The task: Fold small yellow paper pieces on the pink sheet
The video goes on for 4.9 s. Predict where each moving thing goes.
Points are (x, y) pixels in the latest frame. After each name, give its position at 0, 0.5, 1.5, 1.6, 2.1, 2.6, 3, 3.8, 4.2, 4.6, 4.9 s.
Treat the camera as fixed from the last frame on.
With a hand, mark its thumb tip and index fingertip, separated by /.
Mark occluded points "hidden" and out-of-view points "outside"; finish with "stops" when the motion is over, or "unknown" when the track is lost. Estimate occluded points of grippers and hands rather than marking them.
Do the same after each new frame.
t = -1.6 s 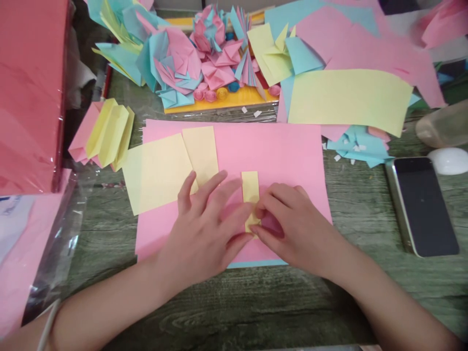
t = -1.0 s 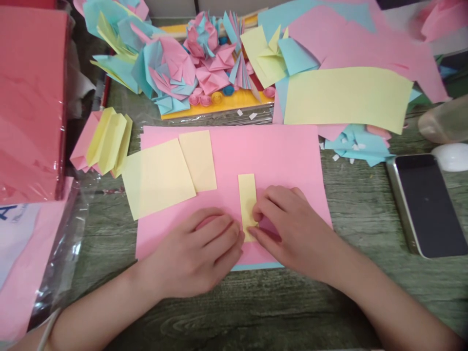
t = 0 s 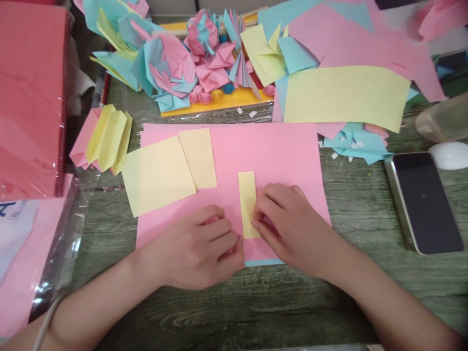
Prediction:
narrow folded yellow paper strip: (248, 205) (249, 203) (249, 207) (251, 212) (250, 222) stops
left hand: (238, 256)/(238, 247) (241, 259)/(239, 248) (240, 236)/(245, 202) (242, 243)/(248, 208) (243, 251)/(249, 218) (241, 242)/(248, 215) (242, 242)/(248, 217) (242, 242)/(246, 218) (243, 240)/(246, 217) (240, 236)/(246, 219) (245, 239)/(248, 219)
right hand: (259, 219)/(262, 225) (254, 227)/(259, 224) (276, 197)/(262, 186) (276, 195)/(261, 178) (274, 201)/(252, 190) (265, 211)/(246, 203) (264, 214)/(247, 207) (262, 215)/(249, 211) stops

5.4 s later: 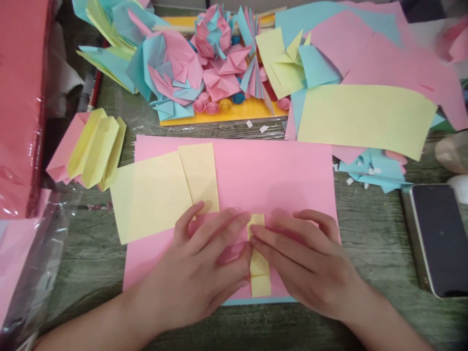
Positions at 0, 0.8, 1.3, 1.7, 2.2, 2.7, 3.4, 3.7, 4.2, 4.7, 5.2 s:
narrow folded yellow paper strip: (259, 255) (260, 259) (258, 264) (259, 264) (259, 264) (258, 265) (259, 269) (256, 268) (251, 264) (264, 247) (268, 260)
left hand: (248, 276)/(252, 253) (249, 271)/(253, 233) (246, 265)/(248, 237) (248, 271)/(251, 238) (248, 268)/(247, 241) (248, 262)/(249, 241) (250, 246)/(254, 226) (243, 242)/(247, 221) (234, 243)/(233, 231) (229, 258)/(231, 258) (231, 272)/(245, 253)
right hand: (272, 254)/(256, 245) (282, 239)/(262, 242) (278, 239)/(256, 233) (276, 238)/(258, 241) (282, 248)/(266, 250) (288, 277)/(262, 253) (285, 257)/(255, 245) (282, 258)/(247, 242) (290, 247)/(261, 229) (313, 256)/(297, 242) (293, 230)/(281, 225)

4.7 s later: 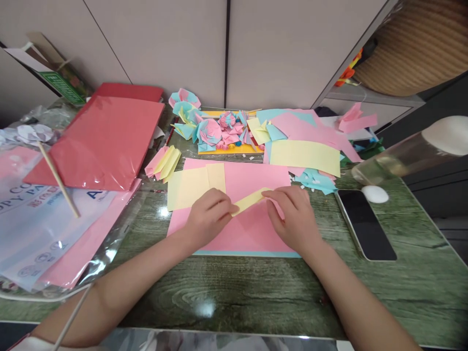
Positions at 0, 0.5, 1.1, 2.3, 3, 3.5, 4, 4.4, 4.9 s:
narrow folded yellow paper strip: (249, 201) (254, 221) (253, 222) (256, 221) (250, 209) (247, 205) stops
left hand: (232, 206)/(233, 211) (233, 225)/(241, 217) (236, 233)/(242, 232) (241, 232)/(235, 231) (240, 227)/(233, 228) (243, 222)/(232, 222) (243, 220)/(233, 221) (240, 219)/(238, 224) (232, 214)/(238, 216)
right hand: (272, 204)/(263, 196) (267, 205)/(262, 204) (264, 212)/(268, 214) (340, 199)/(367, 193) unknown

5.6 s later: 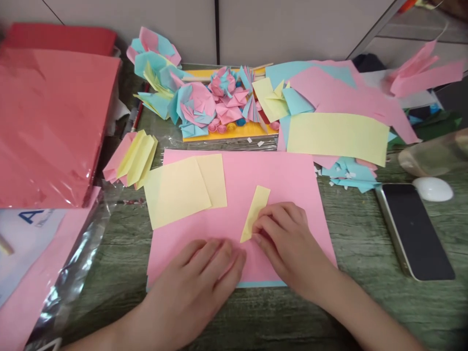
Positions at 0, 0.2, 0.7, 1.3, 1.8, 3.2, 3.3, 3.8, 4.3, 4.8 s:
left hand: (220, 274)/(243, 253) (218, 271)/(246, 249) (217, 269)/(241, 247) (219, 270)/(240, 246) (218, 271)/(241, 246) (216, 256)/(243, 242) (217, 258)/(242, 242) (219, 258)/(246, 239) (221, 258)/(246, 240) (222, 263)/(241, 244)
right hand: (258, 234)/(256, 237) (258, 232)/(254, 235) (256, 230)/(254, 231) (256, 230)/(256, 231) (254, 228)/(254, 229) (254, 227)/(255, 226) (254, 228)/(255, 226) (256, 226)/(257, 226) (260, 230)/(262, 224) (262, 227)/(264, 225)

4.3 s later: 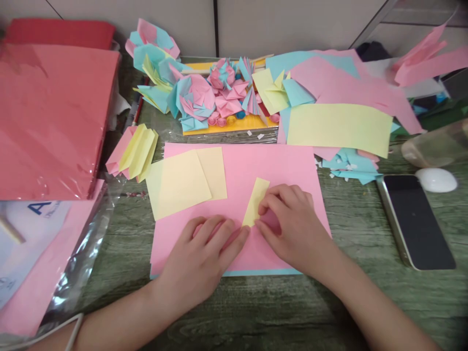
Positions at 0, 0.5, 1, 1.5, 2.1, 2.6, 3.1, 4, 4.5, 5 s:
narrow folded yellow paper strip: (255, 202) (255, 204) (254, 208) (255, 228) (252, 236) stops
left hand: (221, 248)/(247, 231) (223, 252)/(241, 235) (235, 266)/(249, 244) (245, 278)/(258, 248) (236, 280)/(250, 242) (235, 274)/(248, 241) (237, 269)/(248, 239) (237, 267)/(249, 239) (235, 263)/(248, 241) (233, 265)/(249, 239)
right hand: (259, 221)/(262, 215) (262, 218)/(264, 217) (276, 201)/(272, 187) (265, 213)/(253, 198) (267, 229)/(246, 219) (263, 233)/(244, 222) (258, 239)/(244, 229) (261, 234)/(251, 231) stops

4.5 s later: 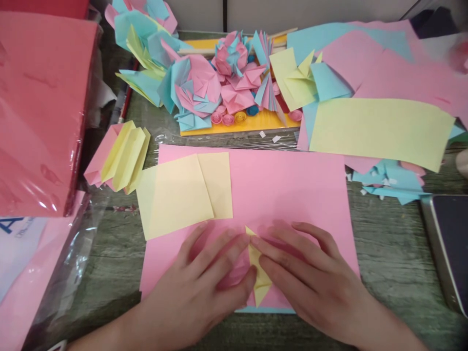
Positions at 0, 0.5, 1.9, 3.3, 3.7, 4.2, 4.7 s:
narrow folded yellow paper strip: (258, 266) (259, 267) (259, 268) (260, 275) (266, 271) (263, 252) (258, 237)
left hand: (240, 297)/(257, 272) (238, 299)/(258, 270) (241, 282)/(251, 243) (250, 294)/(253, 247) (258, 313)/(264, 286) (232, 287)/(252, 271) (228, 279)/(245, 260)
right hand: (275, 273)/(260, 264) (276, 273)/(260, 265) (278, 267)/(266, 261) (289, 264)/(262, 258) (298, 267)/(271, 255) (293, 243)/(281, 235) (292, 226)/(286, 222)

